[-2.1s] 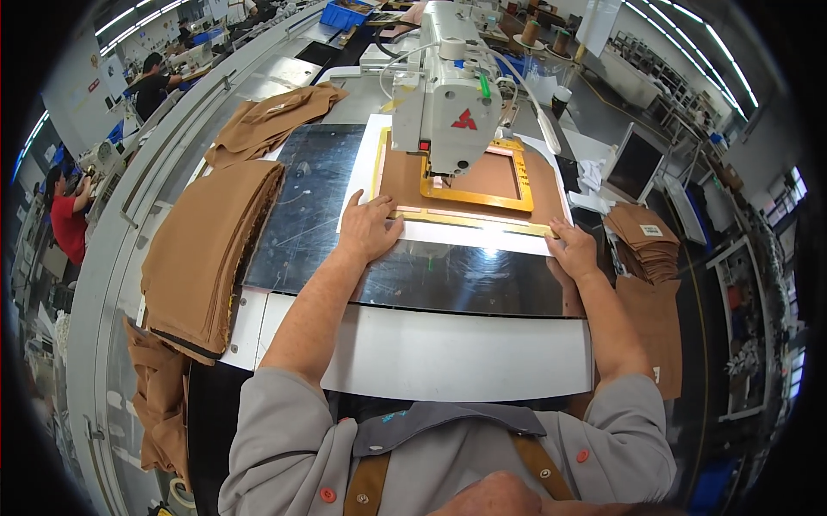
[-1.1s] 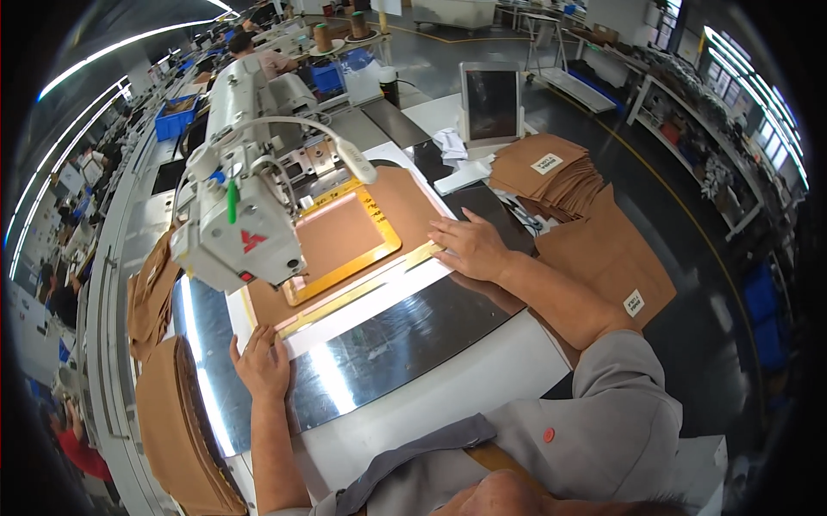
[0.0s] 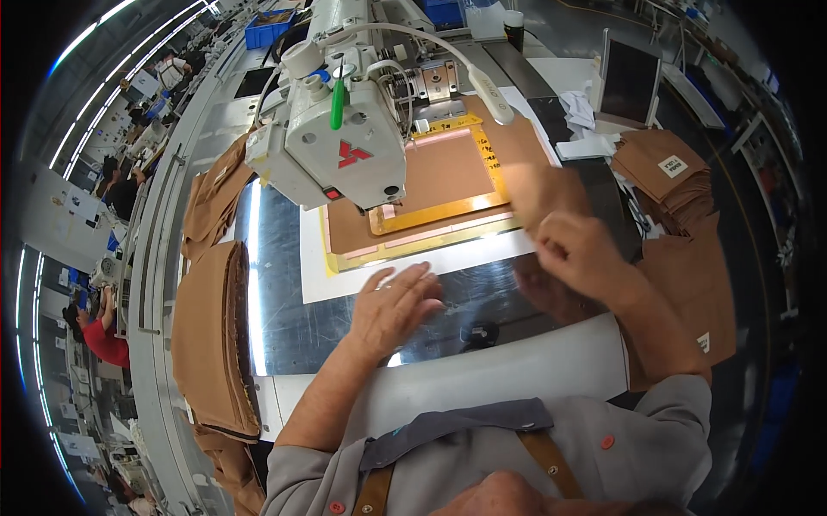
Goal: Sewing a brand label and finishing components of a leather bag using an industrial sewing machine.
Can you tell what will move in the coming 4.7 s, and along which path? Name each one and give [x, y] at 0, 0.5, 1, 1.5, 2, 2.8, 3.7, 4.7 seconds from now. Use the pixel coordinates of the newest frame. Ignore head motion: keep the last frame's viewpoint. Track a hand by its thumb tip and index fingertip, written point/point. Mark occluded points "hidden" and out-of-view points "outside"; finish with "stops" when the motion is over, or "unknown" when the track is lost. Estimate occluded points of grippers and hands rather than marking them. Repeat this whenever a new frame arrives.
brown pocket piece with brand label: [545, 197] [491, 267] [496, 269] [473, 214] [444, 178] [436, 180] [427, 188] [429, 190]
left hand: [435, 305]/[432, 279] [467, 328]/[471, 309] [457, 329]/[463, 317] [428, 273]/[439, 259] [395, 231]/[402, 211] [415, 237]/[399, 215] [381, 166]/[379, 155] unknown
right hand: [538, 251]/[544, 247] [466, 247]/[466, 227] [461, 238]/[466, 230] [441, 176]/[442, 171] [404, 150]/[411, 146] [399, 155]/[403, 150] [399, 155]/[399, 153] [398, 169]/[393, 161]

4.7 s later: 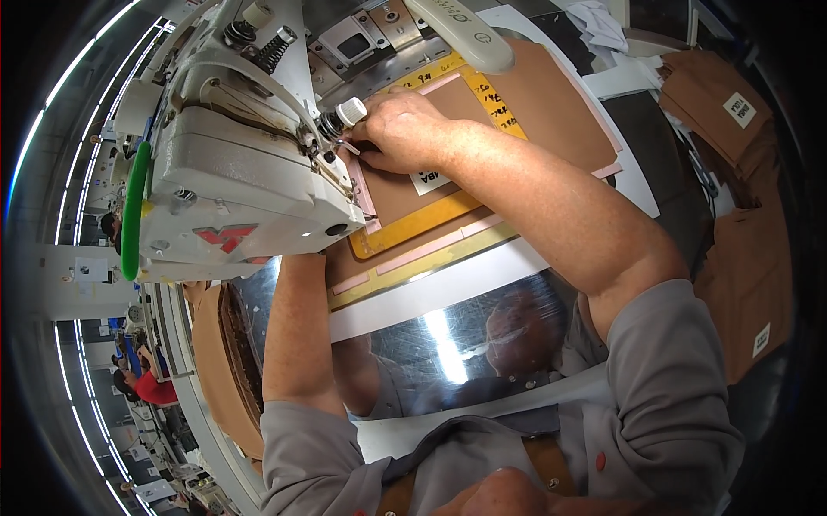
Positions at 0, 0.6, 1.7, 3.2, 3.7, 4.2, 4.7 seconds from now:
large brown fabric panel: [545, 114] [545, 114] [545, 114] [545, 114] [545, 114] [545, 114] [550, 135]
brown pocket piece with brand label: [416, 173] [413, 185] [439, 165] [442, 165] [442, 173] [444, 192] [453, 217]
right hand: [367, 157]/[359, 146] [371, 157]/[375, 143] [396, 201]/[390, 153] [402, 192]/[404, 146] [395, 185]/[393, 150] [400, 192]/[389, 168] [414, 212]/[403, 189]

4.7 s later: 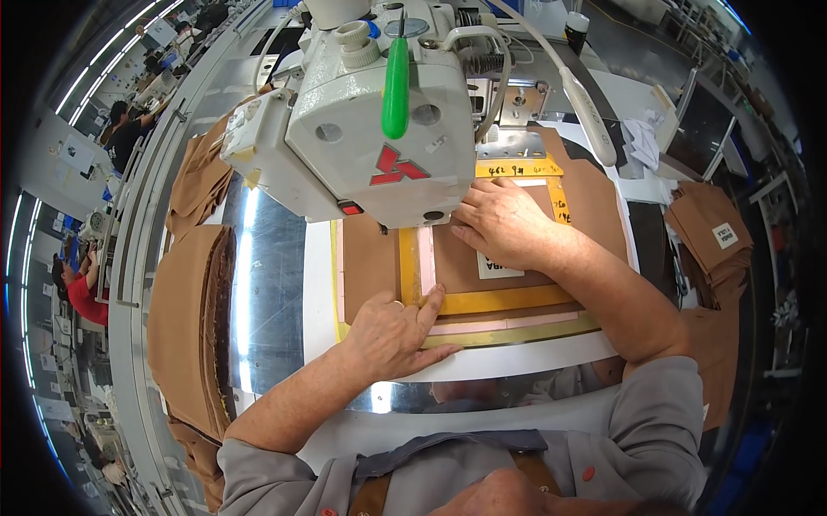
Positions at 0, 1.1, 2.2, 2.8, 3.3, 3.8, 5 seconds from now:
large brown fabric panel: [581, 213] [477, 268] [494, 264] [497, 263] [501, 265] [506, 264] [479, 267]
brown pocket piece with brand label: [491, 248] [495, 273] [496, 273] [493, 273] [496, 268] [496, 271] [486, 274]
left hand: [450, 351]/[439, 286] [461, 306]/[443, 259] [474, 310]/[463, 245] [491, 302]/[476, 242] [527, 299]/[526, 236] [496, 308]/[496, 246] [448, 297]/[429, 241]
right hand: [458, 233]/[451, 210] [508, 248]/[507, 223] [532, 241]/[535, 225] [499, 270]/[507, 226] [543, 244]/[548, 225] [536, 249]/[538, 227] [499, 269]/[501, 226]

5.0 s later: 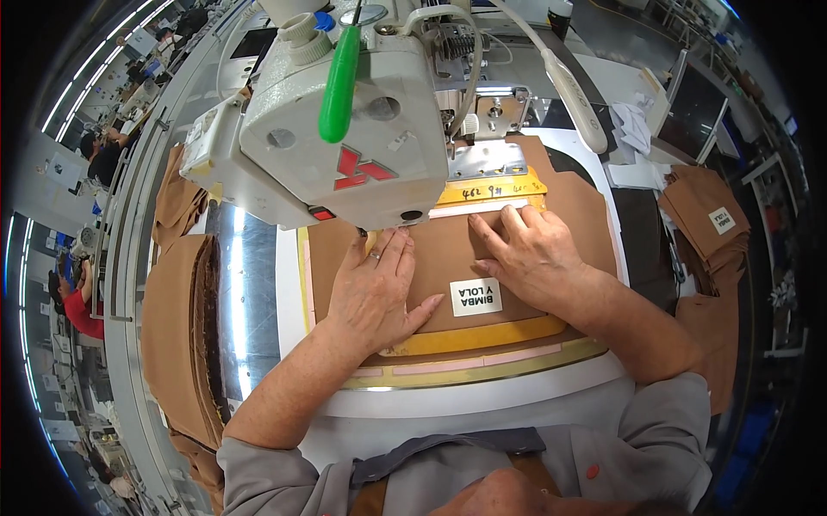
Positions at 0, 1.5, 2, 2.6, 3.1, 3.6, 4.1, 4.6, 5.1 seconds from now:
large brown fabric panel: [452, 268] [443, 270] [426, 271] [411, 278] [398, 281] [369, 286] [368, 285] [369, 274] [364, 245]
brown pocket piece with brand label: [468, 271] [448, 272] [427, 274] [413, 277] [397, 280] [359, 283] [357, 284] [355, 270] [350, 248]
left hand: [429, 296]/[406, 239] [409, 285]/[377, 249] [399, 282]/[363, 258] [452, 267]/[460, 233] [441, 273]/[448, 234] [419, 282]/[419, 235] [413, 293]/[420, 249] [410, 291]/[420, 251] [410, 296]/[414, 257]
right hand: [481, 264]/[482, 219] [496, 275]/[498, 226] [481, 280]/[480, 234] [474, 286]/[474, 240] [469, 289]/[463, 245] [454, 333]/[441, 325] [448, 337]/[440, 325] [442, 326]/[432, 313] [435, 306]/[429, 283]

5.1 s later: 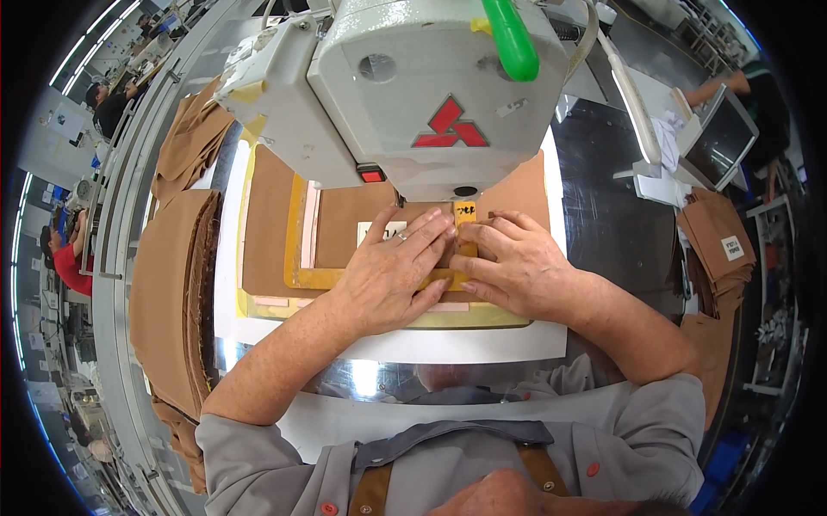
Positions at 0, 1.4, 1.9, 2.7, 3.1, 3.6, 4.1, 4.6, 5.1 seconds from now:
large brown fabric panel: [390, 219] [383, 185] [389, 167] [488, 150] [487, 147] [512, 331] [512, 339] stops
brown pocket piece with brand label: [382, 221] [379, 189] [379, 176] [379, 176] [504, 155] [532, 372] [530, 379] [531, 383] [532, 386]
left hand: [438, 278]/[447, 238] [385, 273]/[385, 221] [313, 327]/[300, 288] [352, 208]/[321, 182] [362, 205]/[351, 189] [374, 401]/[361, 396] [408, 432]/[386, 391] [413, 437]/[407, 413] [413, 435]/[407, 412]
right hand: [465, 291]/[461, 267] [472, 229]/[465, 195] [488, 248]/[490, 200] [582, 208]/[606, 181] [582, 203]/[600, 180] [627, 356]/[625, 339] [617, 354]/[645, 328] [624, 351]/[648, 330] [625, 351]/[648, 332]

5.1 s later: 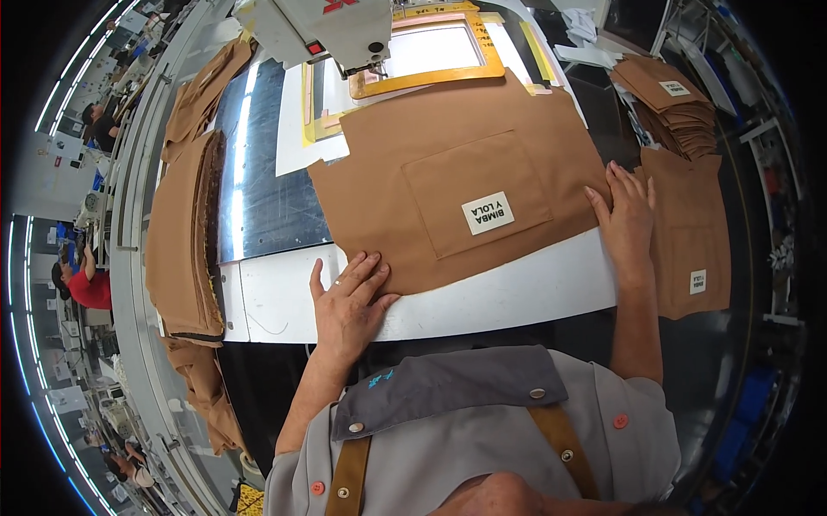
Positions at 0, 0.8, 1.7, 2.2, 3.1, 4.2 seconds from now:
brown pocket piece with brand label: [478, 193] [477, 195] [476, 194] [477, 194] [450, 199] [451, 196]
left hand: [394, 298]/[383, 269] [392, 296]/[385, 269] [433, 297]/[440, 263] [430, 291]/[435, 268] [387, 237]/[388, 242] [404, 241]/[403, 248]
right hand: [590, 191]/[610, 173] [590, 190]/[608, 173] [592, 190]/[609, 173] [591, 190]/[608, 174] [604, 176]/[600, 188] [613, 164]/[604, 152]

